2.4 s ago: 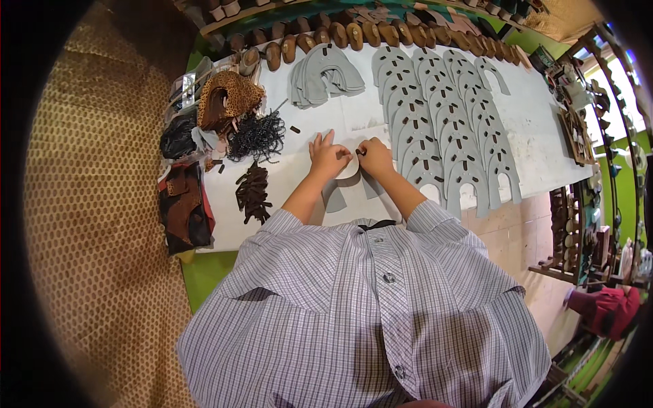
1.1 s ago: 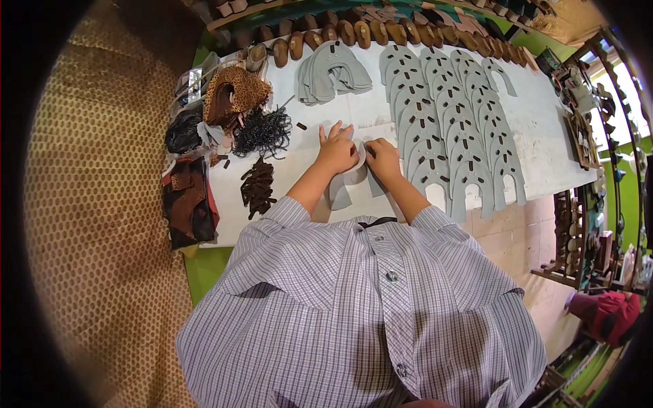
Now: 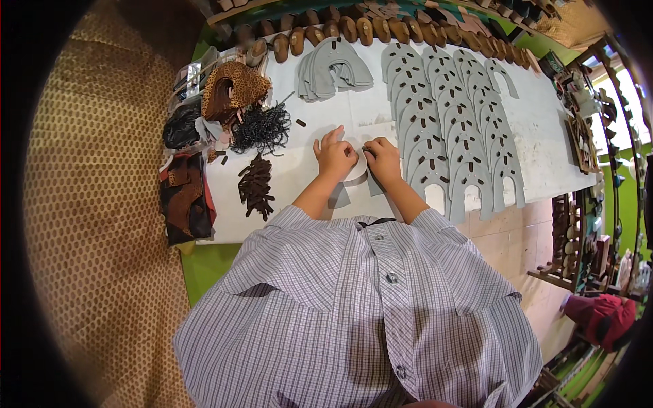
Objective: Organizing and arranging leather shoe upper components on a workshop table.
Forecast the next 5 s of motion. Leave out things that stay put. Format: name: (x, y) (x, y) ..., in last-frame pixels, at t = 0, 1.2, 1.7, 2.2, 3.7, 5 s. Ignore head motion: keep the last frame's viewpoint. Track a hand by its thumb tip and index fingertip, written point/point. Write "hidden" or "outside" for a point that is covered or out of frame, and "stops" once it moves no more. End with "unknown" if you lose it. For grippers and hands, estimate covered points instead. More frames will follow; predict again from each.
grey U-shaped leather shoe upper: (359, 161) (356, 160) (349, 159) (349, 158) (347, 152) (347, 153)
left hand: (353, 155)/(351, 156) (353, 154)/(351, 153) (347, 153)/(346, 151) (342, 151)/(345, 150) (341, 150)/(332, 141) (317, 189)/(300, 169)
right hand: (365, 154)/(366, 146) (364, 155)/(365, 143) (360, 159)/(361, 151) (357, 172)/(357, 157) (361, 168)/(361, 157) (332, 170)/(328, 162)

